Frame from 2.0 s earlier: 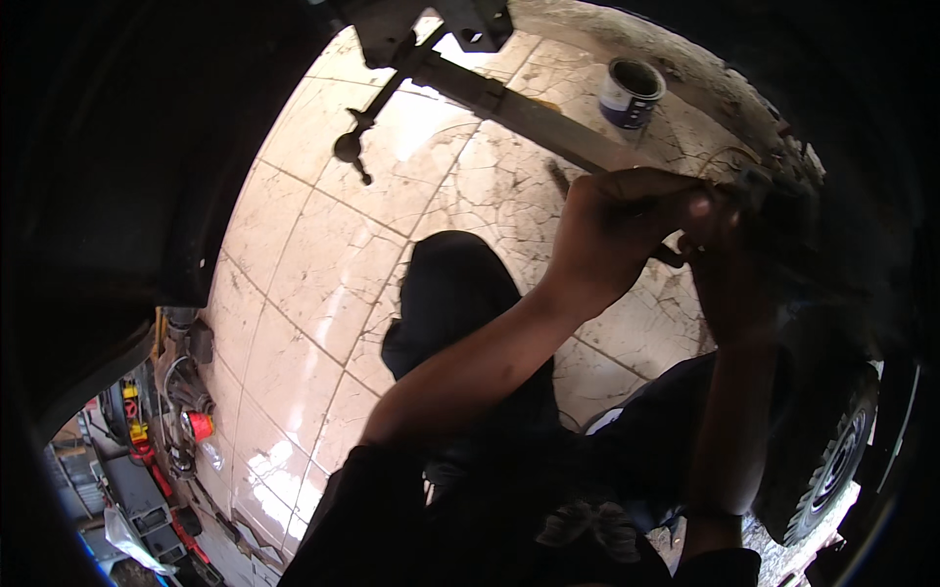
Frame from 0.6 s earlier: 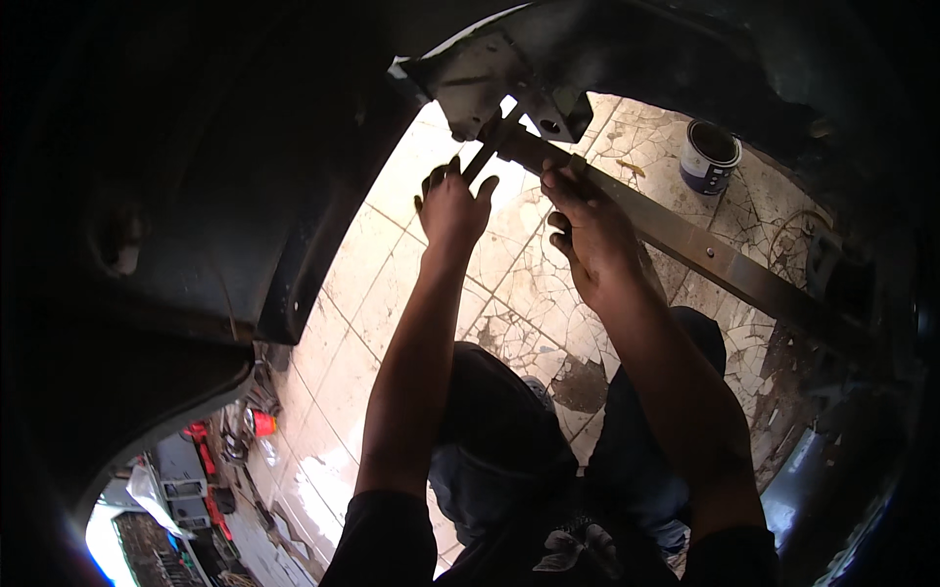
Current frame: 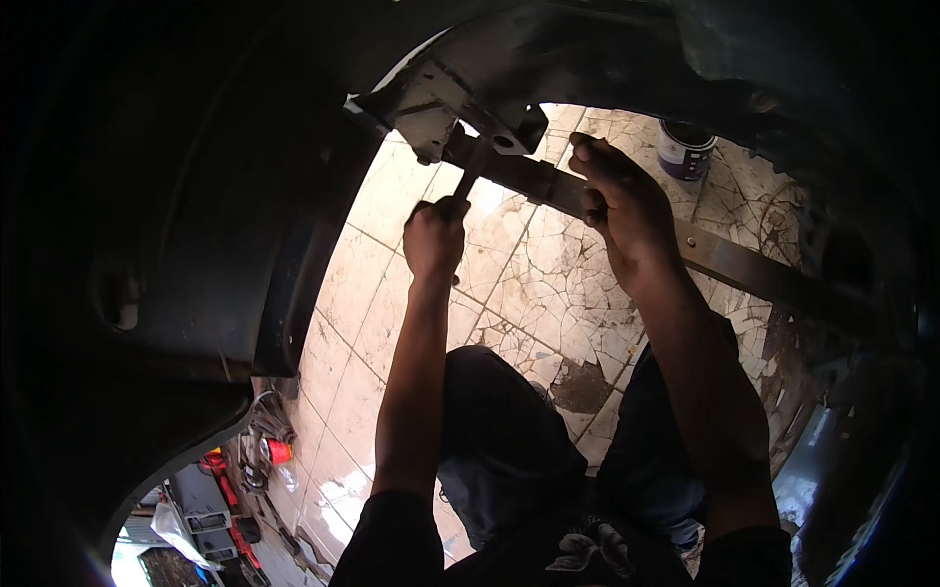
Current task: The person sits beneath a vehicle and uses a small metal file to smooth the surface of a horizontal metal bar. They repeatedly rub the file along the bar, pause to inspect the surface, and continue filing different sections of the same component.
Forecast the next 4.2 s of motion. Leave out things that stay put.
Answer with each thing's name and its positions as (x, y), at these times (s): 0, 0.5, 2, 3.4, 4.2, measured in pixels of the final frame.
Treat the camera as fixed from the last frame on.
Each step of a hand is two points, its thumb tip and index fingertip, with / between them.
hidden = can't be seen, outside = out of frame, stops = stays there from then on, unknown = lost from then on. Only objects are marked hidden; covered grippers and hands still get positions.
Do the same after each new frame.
dark metal tie rod with ball joint: (470, 173) (495, 195) (545, 162) stops
left hand: (465, 206)/(459, 206) (499, 223)/(488, 216) (630, 267)/(655, 231) (877, 334)/(873, 327) (878, 424)/(883, 421)
right hand: (571, 148)/(566, 145) (519, 172)/(506, 180) (678, 262)/(665, 243) unknown

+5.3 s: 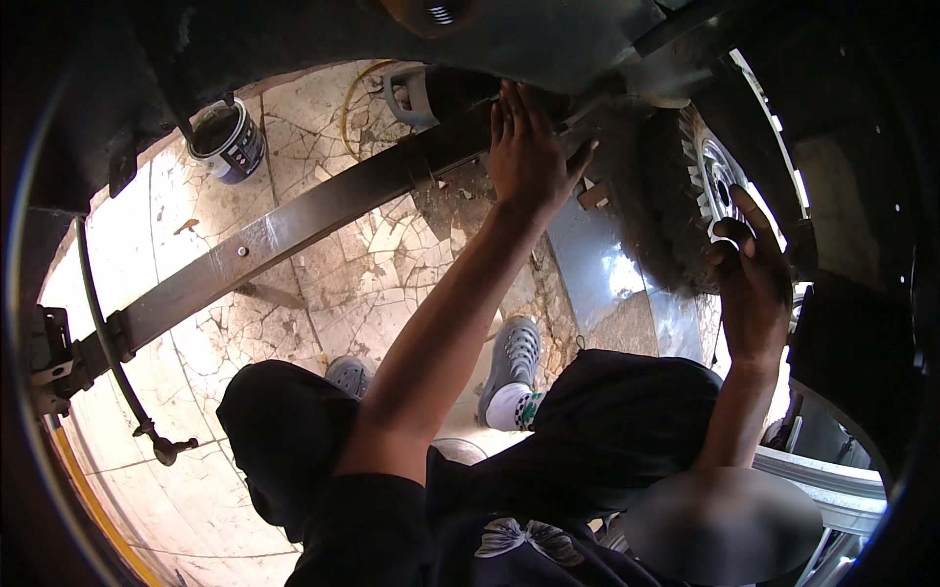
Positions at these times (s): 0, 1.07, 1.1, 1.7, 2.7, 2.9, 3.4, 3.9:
left hand: (595, 142)/(520, 80) (557, 138)/(519, 71) (554, 140)/(516, 74) (561, 147)/(505, 86) (559, 137)/(491, 85) (546, 118)/(476, 68) (539, 113)/(481, 66) (541, 114)/(484, 68)
right hand: (756, 238)/(730, 194) (748, 236)/(745, 178) (748, 234)/(745, 177) (748, 233)/(759, 159) (696, 259)/(724, 160) (698, 257)/(726, 164) (759, 245)/(738, 167) (792, 248)/(741, 171)

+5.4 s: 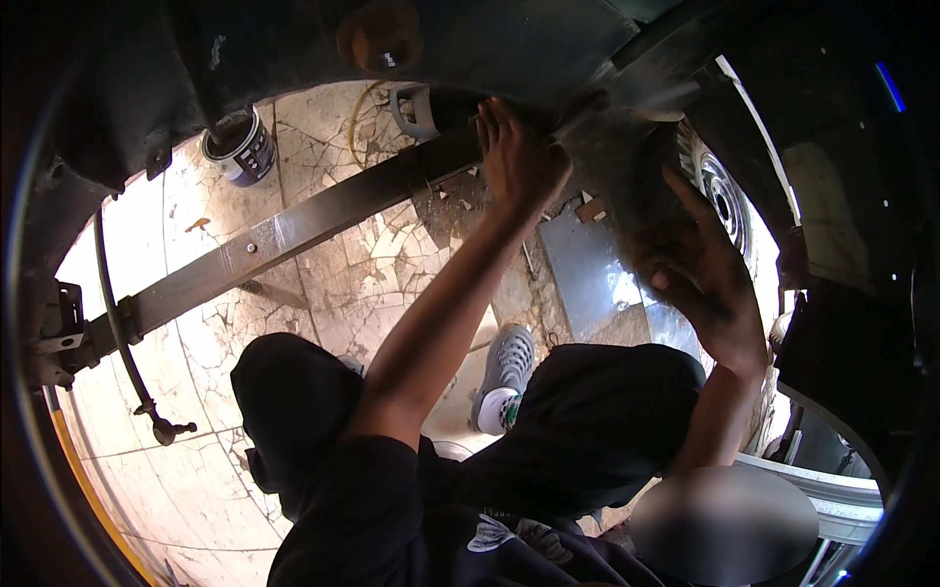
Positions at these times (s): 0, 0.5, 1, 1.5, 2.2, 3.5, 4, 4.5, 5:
left hand: (546, 135)/(490, 93) (556, 155)/(503, 100) (553, 158)/(520, 96) (561, 154)/(556, 108) (556, 145)/(546, 89) (555, 144)/(542, 87) (554, 142)/(517, 77) (557, 149)/(506, 88) (554, 152)/(509, 94)
right hand: (646, 277)/(666, 177) (641, 286)/(649, 201) (637, 284)/(633, 217) (638, 278)/(631, 226) (642, 283)/(635, 231) (640, 291)/(626, 253) (645, 295)/(626, 263) (650, 290)/(631, 249) (641, 293)/(624, 260)

